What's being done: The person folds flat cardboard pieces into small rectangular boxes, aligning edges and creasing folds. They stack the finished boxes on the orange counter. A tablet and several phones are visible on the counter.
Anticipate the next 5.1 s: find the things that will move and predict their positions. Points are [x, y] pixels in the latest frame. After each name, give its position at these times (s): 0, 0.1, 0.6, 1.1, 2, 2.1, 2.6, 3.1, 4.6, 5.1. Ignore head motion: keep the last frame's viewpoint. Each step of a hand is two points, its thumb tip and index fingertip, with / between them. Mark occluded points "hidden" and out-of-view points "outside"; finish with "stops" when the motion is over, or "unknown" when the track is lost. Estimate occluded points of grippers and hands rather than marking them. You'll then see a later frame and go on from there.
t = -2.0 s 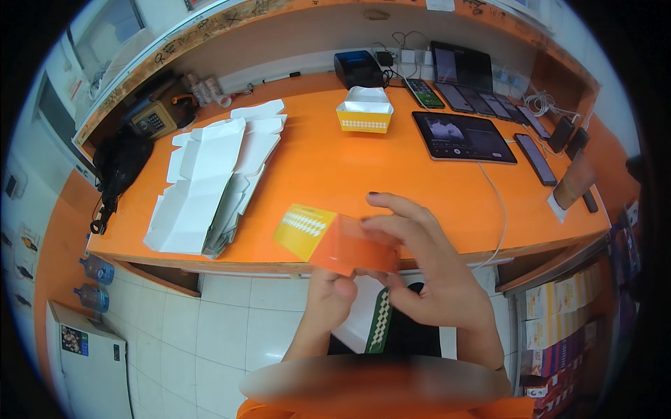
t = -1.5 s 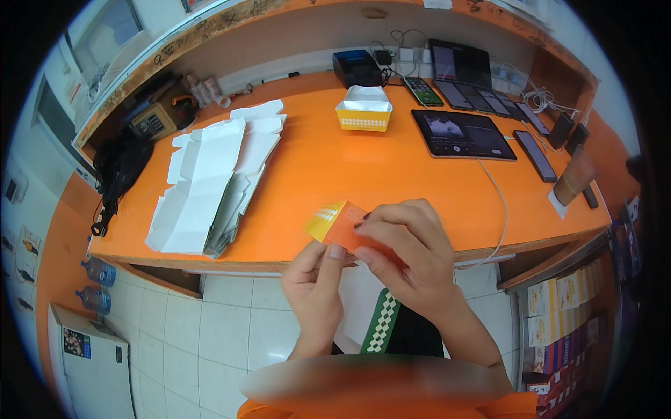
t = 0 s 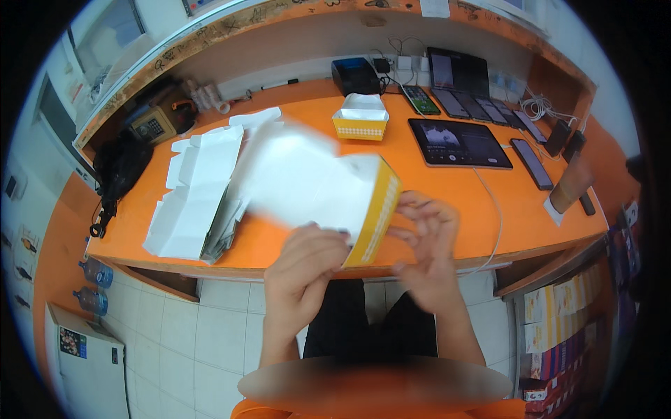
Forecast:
orange, yellow and green cardboard box: [320, 194] [368, 215] [374, 284] [370, 285] [366, 181] [392, 122] [368, 82] [364, 106] [334, 84] [328, 66]
folded cardboard box with yellow front: [361, 119] [361, 119] [361, 119] [361, 119] [361, 119] [361, 119] [366, 141] [369, 151] hidden hidden
left hand: [335, 268]/[346, 259] [333, 293]/[353, 294] [319, 235]/[327, 222] [331, 220]/[335, 225] [335, 87]/[338, 119] [325, 48]/[346, 64] [339, 141]/[332, 132] [342, 137]/[344, 126] [306, 57]/[302, 50] [295, 28]/[298, 34]
right hand: [392, 245]/[420, 193] [431, 196]/[438, 167] [367, 259]/[377, 226] [386, 229]/[383, 221] [400, 151]/[389, 162] [435, 82]/[418, 94] [392, 57]/[385, 64] [381, 94]/[388, 89] [352, 70]/[354, 66] [360, 27]/[352, 42]

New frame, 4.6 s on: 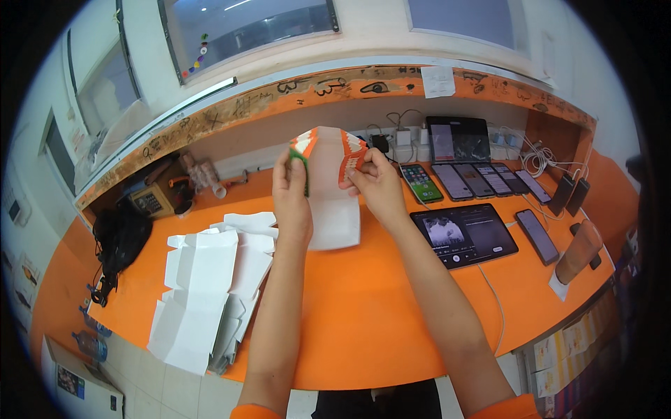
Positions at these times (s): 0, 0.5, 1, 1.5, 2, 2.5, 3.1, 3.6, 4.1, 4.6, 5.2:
orange, yellow and green cardboard box: [330, 189] [322, 187] [320, 201] [322, 194] [341, 175] [347, 143] [341, 166] [351, 189] [354, 182] [351, 185] [338, 191]
folded cardboard box with yellow front: hidden hidden hidden hidden hidden hidden hidden [350, 223] [354, 218] [365, 218] [359, 202]
left hand: [297, 160]/[294, 148] [279, 142]/[285, 145] [273, 153]/[269, 150] [304, 140]/[306, 132] [310, 158]/[289, 147] [290, 150]/[281, 138] [280, 145]/[294, 138] [323, 204]/[323, 211] [337, 209]/[329, 196] [354, 224]/[351, 216] [356, 226]/[356, 207]
right hand: [348, 169]/[351, 163] [356, 133]/[347, 149] [327, 156]/[325, 134] [345, 153]/[345, 138] [379, 127]/[386, 125] [415, 112]/[407, 103] [394, 124]/[376, 127] [409, 145]/[411, 144] [312, 406]/[296, 389] outside [480, 254]/[472, 250]

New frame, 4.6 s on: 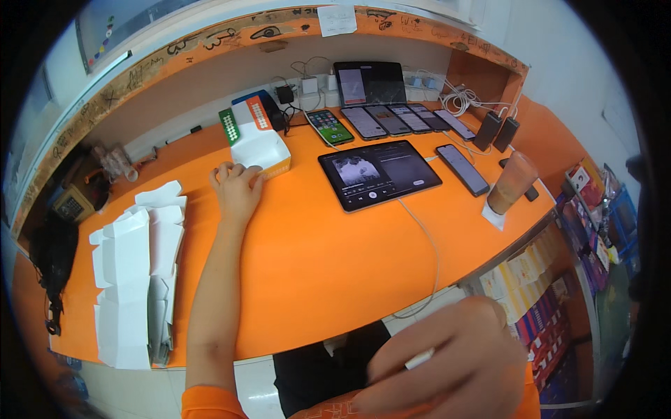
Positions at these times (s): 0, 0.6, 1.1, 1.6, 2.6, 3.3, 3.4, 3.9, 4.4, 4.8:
orange, yellow and green cardboard box: [255, 138] [241, 147] stops
folded cardboard box with yellow front: [273, 169] [262, 153] stops
printed cardboard box blank with white inside: [122, 285] [122, 285] [119, 283] [122, 289] [54, 266] [280, 343] [279, 365] [254, 382] [239, 397] [235, 403]
left hand: [263, 178]/[259, 170] [265, 178]/[261, 159] [160, 260]/[141, 258] [142, 297]/[135, 299] [95, 269]/[95, 263] [337, 376]/[311, 322] [287, 386]/[296, 312] [253, 350]/[254, 328] [264, 343]/[264, 338] [266, 350]/[261, 343]
right hand: [400, 401]/[373, 394] [401, 190]/[391, 187] [438, 171]/[428, 167] [435, 172]/[425, 170] [407, 181]/[397, 171] [327, 334]/[332, 279] [314, 342]/[316, 289] [298, 346]/[282, 312] [295, 348]/[294, 343] [293, 352]/[291, 350]

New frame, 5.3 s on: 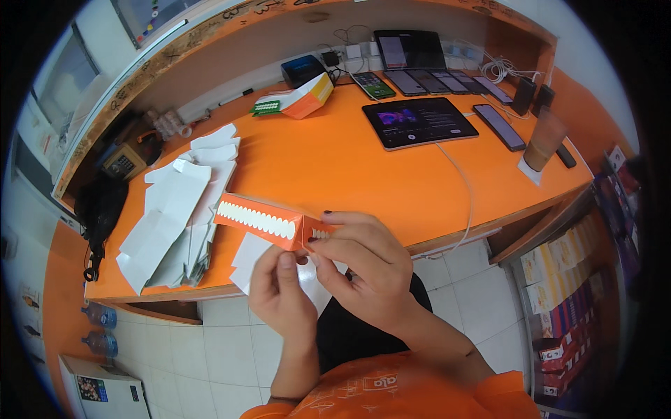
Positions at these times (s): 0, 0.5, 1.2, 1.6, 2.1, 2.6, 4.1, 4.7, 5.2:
printed cardboard box blank with white inside: [281, 239] [296, 258] [294, 170] [297, 259] [292, 285] [286, 282] [263, 248] stops
left hand: [290, 250]/[290, 242] [234, 285]/[262, 249] [372, 278]/[370, 260] [353, 260]/[361, 258] [355, 261]/[360, 249] [355, 265]/[360, 259] [322, 240]/[313, 236] [319, 241]/[306, 239] [317, 239]/[308, 238]
right hand: [321, 252]/[320, 241] [325, 292]/[340, 235] [379, 252]/[377, 214] [373, 268]/[370, 242] [380, 260]/[378, 254] [375, 267]/[368, 257] [430, 123]/[416, 118] [440, 125]/[424, 126] [436, 131]/[423, 136]

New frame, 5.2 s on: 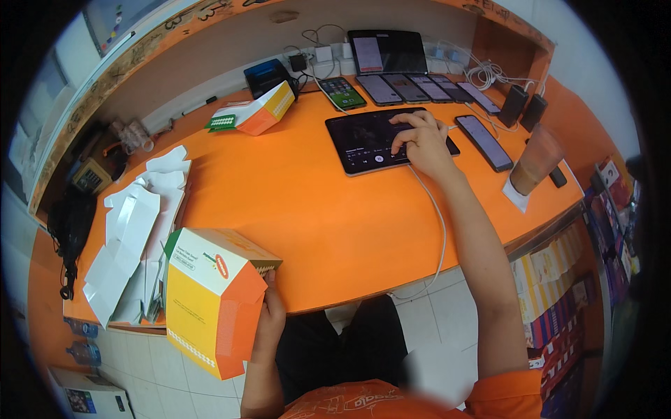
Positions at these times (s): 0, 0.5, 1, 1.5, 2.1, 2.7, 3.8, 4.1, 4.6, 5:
printed cardboard box blank with white inside: [220, 285] [211, 259] [201, 238] [212, 252] [189, 298] [235, 300] [223, 308] [232, 325] [224, 333] [224, 323]
left hand: [271, 277]/[263, 273] [270, 270]/[261, 258] [274, 293]/[272, 280] [287, 287]/[271, 269] [220, 294]/[221, 279] [223, 289]/[241, 273] [265, 325]/[235, 302] [261, 335]/[233, 317] [245, 337]/[244, 321] [284, 351]/[250, 319]
right hand: [411, 148]/[395, 154] [422, 121]/[406, 118] [249, 281]/[219, 240] [252, 284]/[243, 256] [262, 316]/[242, 296] [265, 304]/[261, 293] [252, 314]/[247, 309] [258, 320]/[255, 319] [253, 346]/[248, 342] [254, 339]/[247, 331]

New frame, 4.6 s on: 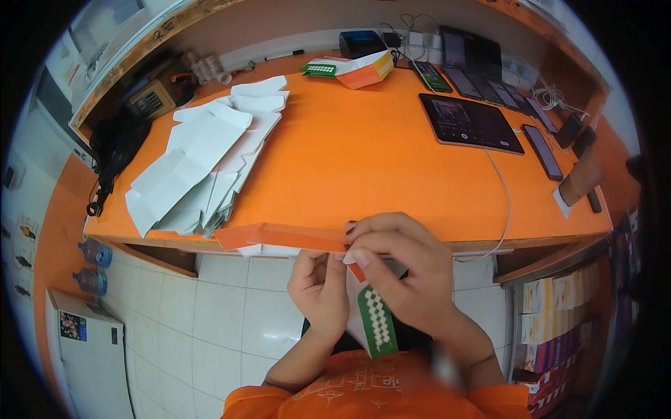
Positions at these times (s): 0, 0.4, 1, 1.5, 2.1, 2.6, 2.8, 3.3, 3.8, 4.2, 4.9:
printed cardboard box blank with white inside: [320, 243] [328, 230] [323, 241] [324, 259] [335, 267] [347, 254] [344, 249] [340, 259] [339, 264] [318, 245] [329, 200]
left hand: [336, 254]/[335, 240] [374, 275]/[348, 236] [354, 264]/[347, 249] [350, 268]/[339, 244] [287, 258]/[318, 225] [349, 245]/[344, 234] [359, 254]/[345, 239] [350, 261]/[337, 244] [359, 265]/[334, 241] [372, 291]/[349, 250] [391, 254]/[382, 225]
right hand: [360, 255]/[358, 249] [367, 245]/[366, 234] [370, 250]/[364, 248] [363, 285]/[360, 278] [364, 297]/[349, 266] [369, 253]/[371, 237] [371, 251]/[370, 238] [374, 254]/[367, 242] [374, 262]/[363, 250] [373, 261]/[374, 246] [381, 237]/[392, 190]

